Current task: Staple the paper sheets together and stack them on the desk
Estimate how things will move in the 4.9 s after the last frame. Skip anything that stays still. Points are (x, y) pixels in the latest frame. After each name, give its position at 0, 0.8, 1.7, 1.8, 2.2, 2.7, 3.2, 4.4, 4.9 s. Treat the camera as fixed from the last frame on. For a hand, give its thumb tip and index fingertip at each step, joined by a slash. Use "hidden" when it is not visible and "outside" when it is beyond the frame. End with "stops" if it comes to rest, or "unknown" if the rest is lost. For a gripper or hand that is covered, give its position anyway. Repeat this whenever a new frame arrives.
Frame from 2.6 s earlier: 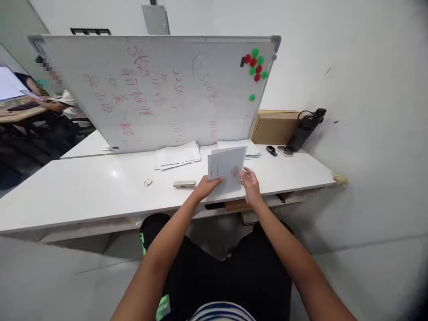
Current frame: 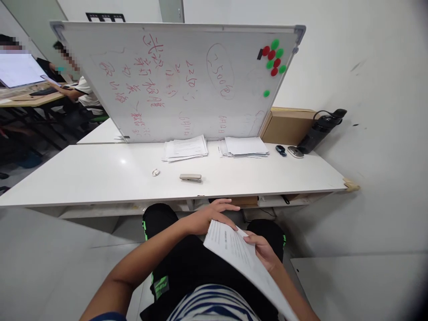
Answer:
white printed paper set: (242, 260) (226, 201) (225, 193) (224, 194) (222, 196) (221, 196) (220, 196) (235, 185) (241, 190)
left hand: (231, 236)/(238, 231) (198, 164)/(196, 164) (196, 165)/(197, 168) (196, 165)/(197, 168) (196, 164)/(197, 168) (199, 166)/(197, 166) stops
right hand: (243, 240)/(235, 239) (243, 209)/(244, 206) (241, 204)/(240, 203) (239, 203)/(238, 203) (238, 206)/(237, 206) (237, 206)/(235, 206) (236, 205)/(235, 205) (251, 198)/(250, 196) (258, 205)/(258, 200)

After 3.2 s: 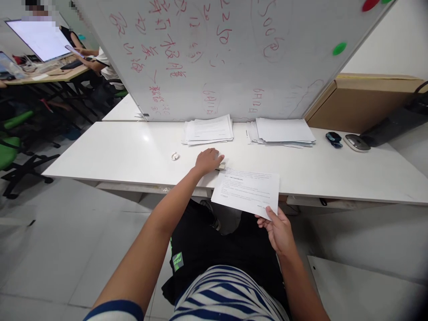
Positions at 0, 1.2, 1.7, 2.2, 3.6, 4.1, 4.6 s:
white printed paper set: (246, 192) (269, 183) (281, 193) (278, 193) (260, 186) (221, 140) (206, 123)
right hand: (267, 207)/(263, 205) (291, 203)/(287, 199) (304, 217)/(304, 209) (302, 217)/(299, 208) (285, 204)/(282, 199) (243, 147)/(244, 147) (222, 123)/(224, 121)

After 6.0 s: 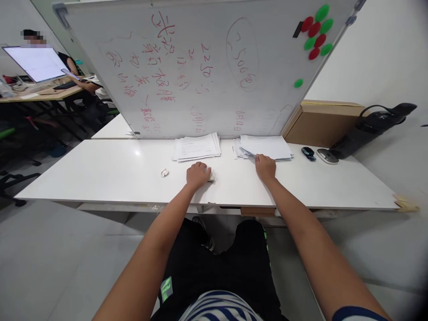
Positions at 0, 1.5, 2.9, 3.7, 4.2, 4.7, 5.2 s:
pale blue and white paper set: (263, 147) hidden (244, 192) (247, 184) (242, 186) (239, 188) (236, 188)
left hand: (209, 168)/(207, 168) (207, 163)/(202, 167) (210, 180)/(208, 177) (219, 193)/(220, 191) (216, 193)/(212, 199) (209, 187)/(213, 192) (210, 189)/(211, 189)

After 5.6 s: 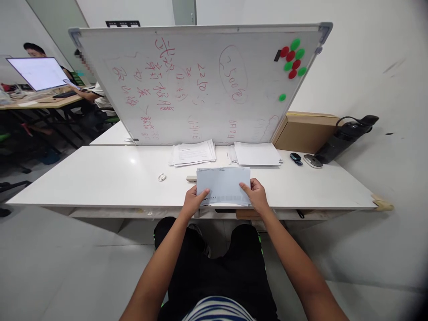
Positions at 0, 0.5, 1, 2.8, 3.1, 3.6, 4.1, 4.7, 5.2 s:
pale blue and white paper set: (223, 186) (219, 180) (219, 180) (221, 184) (228, 181) (225, 183) (227, 187) (250, 219) (236, 220)
beige stapler: (193, 178) (193, 178) (193, 178) (193, 178) (193, 178) (193, 178) (193, 178) (200, 184) (203, 189)
left hand: (208, 190)/(207, 187) (205, 187)/(205, 185) (205, 187)/(204, 185) (206, 191)/(206, 181) (207, 188)/(209, 180) (209, 189)/(209, 187) (214, 191)/(213, 190) (209, 185)/(208, 176) (211, 188)/(212, 182)
right hand: (244, 182)/(245, 183) (246, 165)/(241, 162) (242, 158)/(245, 162) unknown

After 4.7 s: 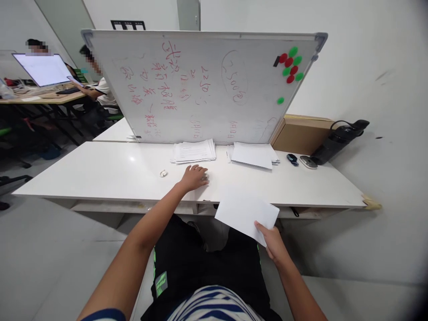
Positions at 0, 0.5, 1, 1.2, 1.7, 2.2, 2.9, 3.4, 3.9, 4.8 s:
pale blue and white paper set: (247, 214) (234, 216) (230, 213) (229, 214) (229, 212) (228, 210) (229, 208) (230, 211) (255, 205) (255, 204)
left hand: (209, 182)/(208, 173) (211, 184)/(211, 179) (218, 175)/(216, 174) (218, 176)/(216, 173) (218, 175)/(216, 174) (219, 179)/(215, 175) (219, 179)/(216, 174) (219, 177)/(216, 174) (219, 179)/(216, 174) (218, 180)/(216, 175)
right hand: (255, 222)/(254, 219) (244, 222)/(242, 220) (240, 220)/(238, 216) (240, 221)/(237, 217) (241, 219)/(237, 217) (241, 215)/(238, 213) (242, 214)/(239, 211) (243, 216)/(240, 213) (269, 214)/(268, 210) (272, 215)/(272, 211)

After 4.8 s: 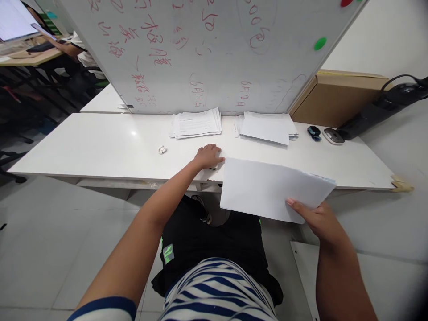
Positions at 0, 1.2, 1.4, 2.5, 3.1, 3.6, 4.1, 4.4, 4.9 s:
pale blue and white paper set: (271, 190) (182, 118) (188, 121) (195, 122) stops
pale blue forms with red stamp: hidden hidden (254, 126) (265, 125) (266, 125) (258, 118) (290, 169) (279, 192) (269, 178)
left hand: (223, 158)/(221, 151) (224, 157)/(219, 152) (224, 157)/(218, 153) (224, 157)/(220, 151) (224, 157)/(220, 151) (223, 157)/(219, 151) (219, 147)/(216, 152) (212, 135)/(219, 140) (242, 165)/(239, 169)
right hand: (287, 200)/(286, 195) (197, 119)/(201, 117) (204, 123)/(211, 117) (258, 141)/(259, 133) (262, 137)/(262, 128) (265, 130)/(263, 126) (290, 177)/(285, 171) (283, 194)/(279, 183) (277, 194)/(279, 187)

